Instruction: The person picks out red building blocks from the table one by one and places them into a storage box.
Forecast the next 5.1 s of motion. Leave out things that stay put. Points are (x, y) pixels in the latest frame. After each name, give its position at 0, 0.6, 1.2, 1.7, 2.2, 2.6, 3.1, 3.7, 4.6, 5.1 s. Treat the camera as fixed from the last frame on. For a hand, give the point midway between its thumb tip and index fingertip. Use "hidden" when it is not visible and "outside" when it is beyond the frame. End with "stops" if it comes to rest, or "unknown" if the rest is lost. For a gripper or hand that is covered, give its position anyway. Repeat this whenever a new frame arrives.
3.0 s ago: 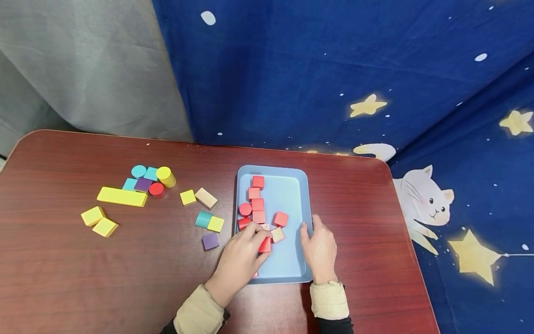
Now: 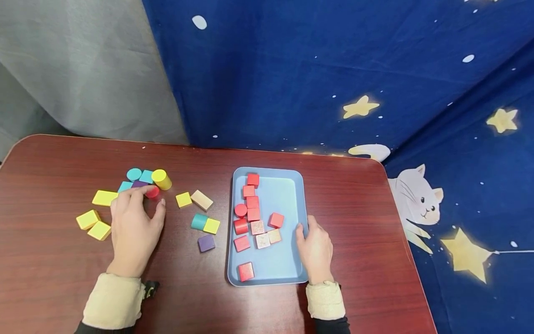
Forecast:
red cylinder block: (153, 192) (156, 192) (158, 196) (161, 202) (161, 206) (191, 221) (230, 248) (251, 259) (257, 254) (258, 251)
left hand: (151, 197) (154, 197) (154, 197) (158, 205) (162, 205) (190, 223) (230, 252) (250, 263) (253, 254) (254, 251)

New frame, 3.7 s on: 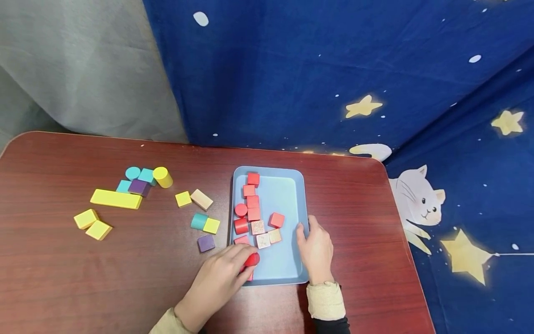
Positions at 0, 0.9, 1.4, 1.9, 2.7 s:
red cylinder block: (251, 260) (257, 255) (258, 251) (259, 250) hidden
left hand: (250, 263) (253, 254) (254, 251) stops

